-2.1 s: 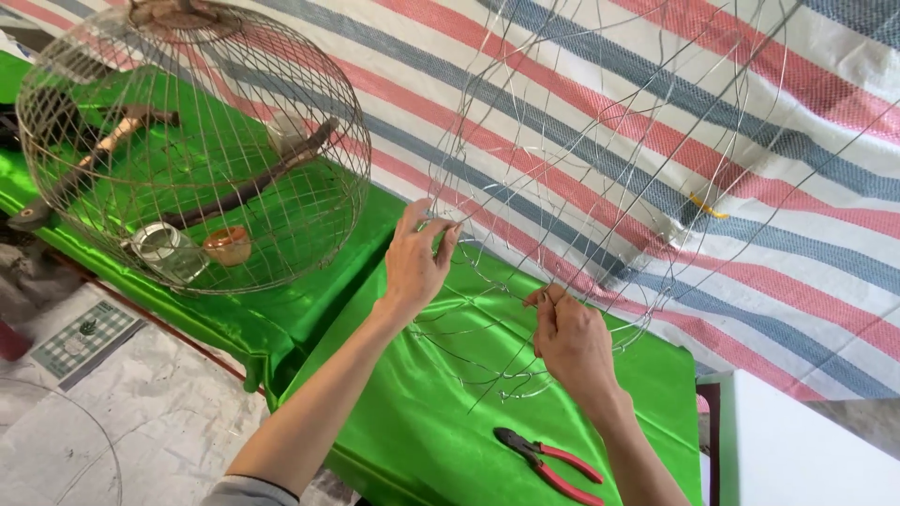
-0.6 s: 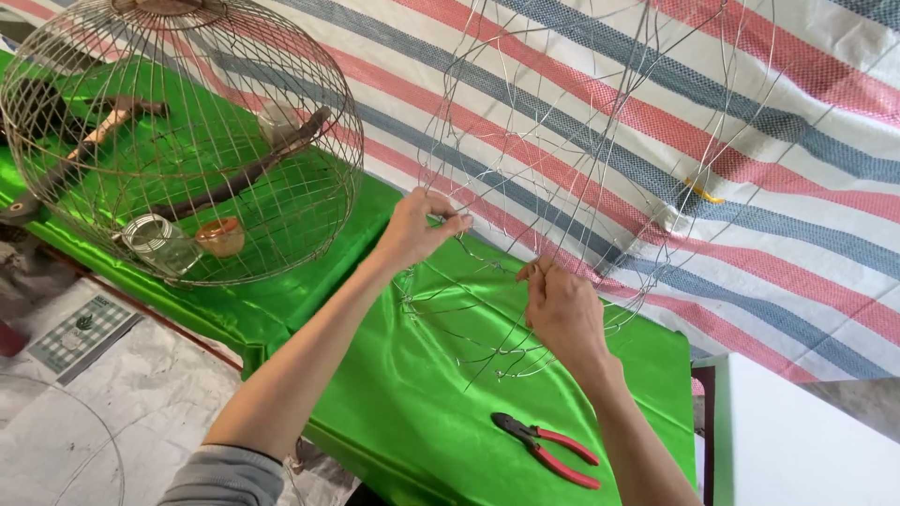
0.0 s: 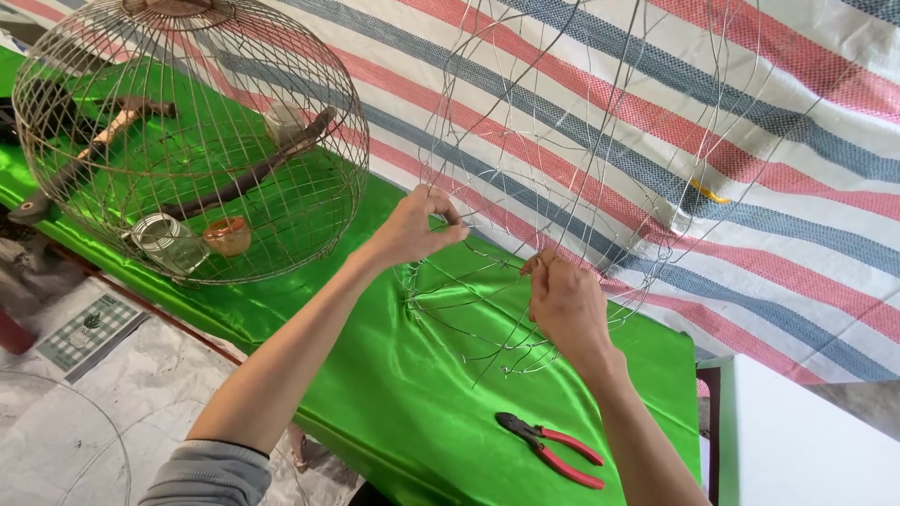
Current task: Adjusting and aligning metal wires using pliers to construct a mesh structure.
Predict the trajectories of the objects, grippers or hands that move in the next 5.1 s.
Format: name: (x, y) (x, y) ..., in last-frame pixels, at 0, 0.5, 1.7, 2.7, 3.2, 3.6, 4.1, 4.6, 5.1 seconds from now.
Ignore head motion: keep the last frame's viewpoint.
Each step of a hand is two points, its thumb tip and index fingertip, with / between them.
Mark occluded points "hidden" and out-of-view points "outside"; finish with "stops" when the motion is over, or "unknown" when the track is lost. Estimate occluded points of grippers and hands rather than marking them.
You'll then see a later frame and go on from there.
long straight wire strand: (626, 201) (615, 200) (617, 189) (626, 190) (629, 192) (641, 186) (639, 181) (645, 186) (658, 201)
left hand: (466, 233)/(458, 228) (457, 215)/(453, 223) (463, 230)/(457, 222) (492, 264)/(506, 251) (495, 266)/(505, 254) (408, 279)/(408, 278) (429, 291)/(445, 308) (428, 303)/(441, 325) (423, 301)/(437, 325)
right hand: (537, 268)/(524, 282) (532, 264)/(531, 296) (545, 249)/(533, 262) (544, 248)/(535, 263) (549, 251)/(533, 262) (571, 246)/(551, 257) (575, 241)/(556, 253) (570, 245)/(552, 253) (576, 262)/(556, 260)

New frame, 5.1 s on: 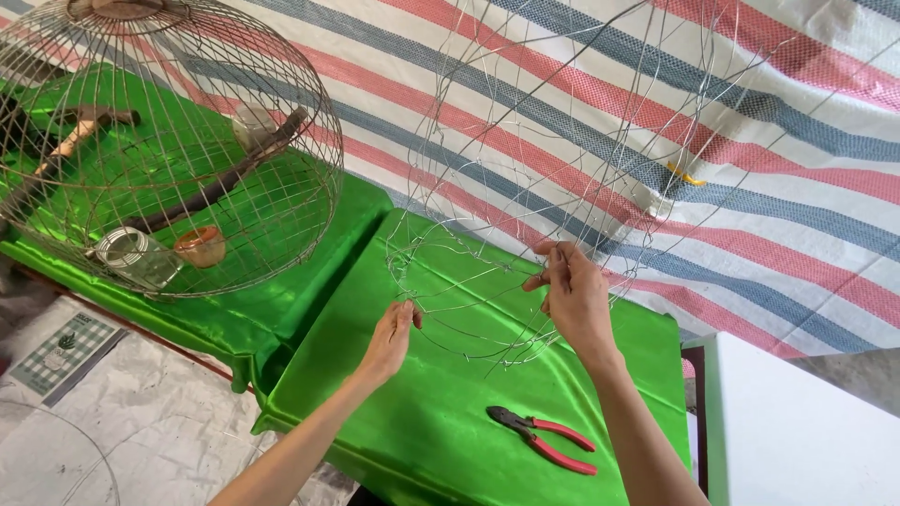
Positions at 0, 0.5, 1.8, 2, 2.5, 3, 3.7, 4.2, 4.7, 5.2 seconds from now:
long straight wire strand: (633, 190) (647, 196) (646, 175) (627, 154) (606, 147) (616, 175) (618, 173) (623, 171) (630, 205) (636, 226)
left hand: (406, 303)/(423, 326) (406, 306)/(428, 314) (442, 354)/(439, 342) (442, 354)/(440, 343) (440, 348)/(435, 338) (443, 340)/(437, 332) (460, 348)/(464, 339) (463, 352)/(467, 342) (424, 350)/(432, 353) (422, 247)/(430, 244)
right hand: (556, 255)/(536, 254) (576, 278)/(564, 253) (562, 231)/(551, 213) (557, 217)/(543, 203) (560, 217)/(549, 200) (554, 249)/(550, 223) (546, 220)/(540, 211) (543, 226)/(536, 216) (543, 256)/(535, 238) (539, 277)/(528, 260)

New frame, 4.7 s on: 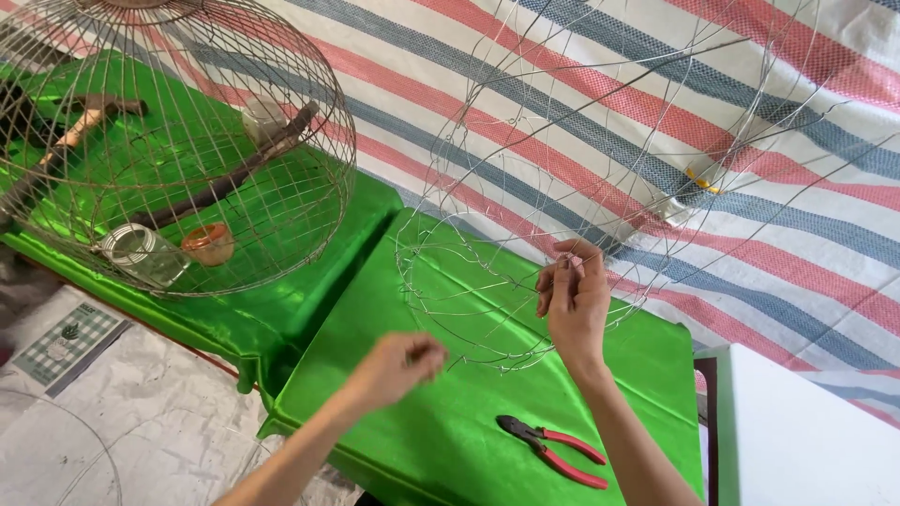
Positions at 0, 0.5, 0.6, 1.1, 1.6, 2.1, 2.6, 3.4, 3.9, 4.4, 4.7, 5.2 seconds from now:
unfinished wire mesh frame: (577, 176) (595, 179) (597, 181) (595, 181) (589, 178) (588, 175) (583, 177) (577, 174) (575, 176) (577, 167) (576, 169) (562, 175)
long straight wire strand: (661, 218) (669, 239) (671, 244) (673, 248) (666, 240) (663, 226) (659, 224) (652, 212) (648, 206) (643, 196) (643, 199) (810, 303)
left hand: (436, 358)/(444, 361) (437, 252)/(445, 248) (440, 254)/(448, 251) (450, 253)/(453, 256) (442, 268)/(448, 262) (452, 259)/(466, 249) (450, 245)/(460, 244) (444, 216)/(448, 212) (445, 218)/(446, 215) (441, 207)/(443, 207) stops
right hand: (564, 266)/(557, 248) (559, 289)/(550, 270) (558, 294)/(549, 276) (555, 294)/(544, 279) (555, 287)/(544, 272) (552, 282)/(541, 264) (549, 280)/(538, 265) (550, 269)/(540, 253) (555, 259)/(545, 244) (552, 256)/(543, 240) (555, 251)/(545, 231) (717, 347)/(703, 311)

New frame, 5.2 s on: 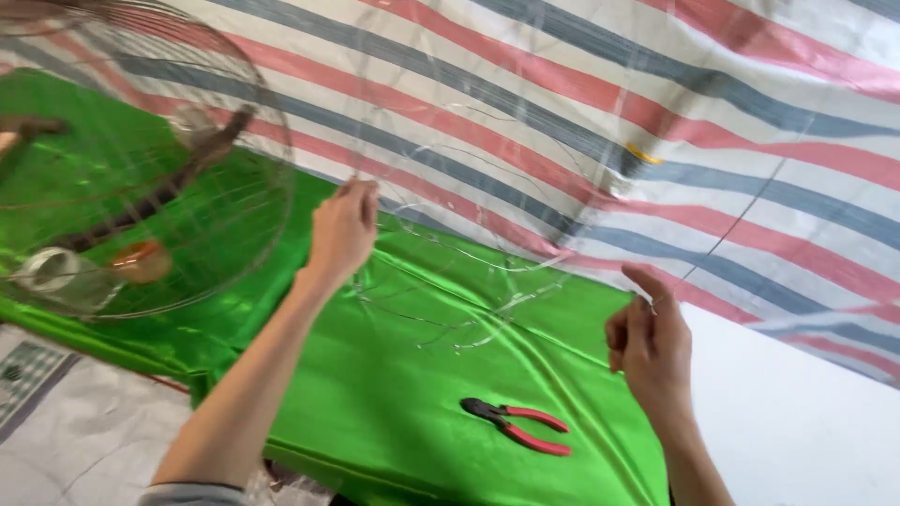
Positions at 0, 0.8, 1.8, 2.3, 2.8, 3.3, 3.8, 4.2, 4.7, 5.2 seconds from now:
long straight wire strand: (710, 250) (650, 389) (531, 316) stops
left hand: (374, 197)/(379, 193) (365, 193)/(371, 193) (370, 197)/(374, 195) (374, 199)/(377, 198) (371, 195)/(375, 195) (367, 192)/(373, 190) (370, 199)/(378, 200) (333, 216)/(353, 183) (351, 208)/(352, 197) (339, 185)/(339, 178)
right hand: (643, 304)/(630, 272) (658, 423)/(651, 417) (414, 239)/(440, 196) (395, 228)/(420, 234) (395, 231)/(414, 250) (400, 231)/(416, 252) (399, 232)/(415, 253) (400, 236)/(415, 256) (402, 241)/(418, 259) (396, 244)/(414, 259)

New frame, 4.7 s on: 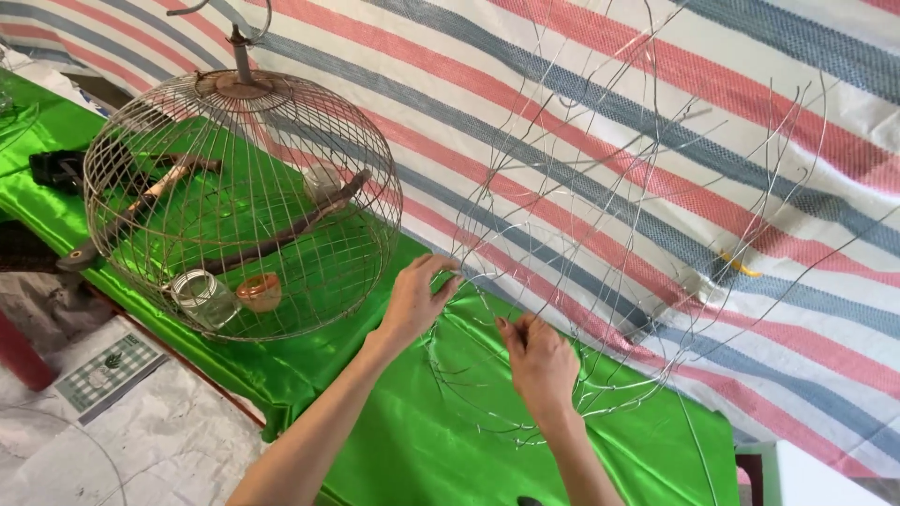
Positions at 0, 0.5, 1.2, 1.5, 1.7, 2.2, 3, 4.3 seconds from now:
left hand: (457, 280)/(460, 270) (448, 257)/(450, 250) (448, 244)/(453, 240) (471, 260)/(468, 236) (470, 292)/(474, 271) (468, 280)/(473, 280) (463, 279)/(473, 272) (460, 281)/(464, 283)

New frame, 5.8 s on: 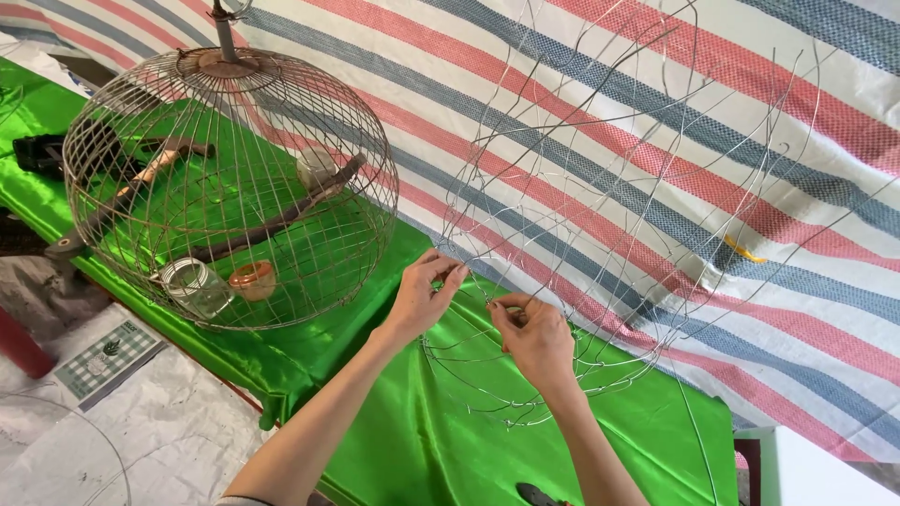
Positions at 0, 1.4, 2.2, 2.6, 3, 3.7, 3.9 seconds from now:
left hand: (464, 268)/(468, 274) (407, 304)/(410, 293) (402, 305)/(411, 299) (401, 302)/(414, 293) (452, 296)/(458, 278) (470, 276)/(476, 280) (468, 274)/(474, 277)
right hand: (491, 310)/(489, 310) (495, 300)/(487, 296) (491, 298)/(487, 295) (490, 294)/(486, 290) (491, 293)/(486, 289) (493, 286)/(488, 281) (492, 281)/(488, 277)

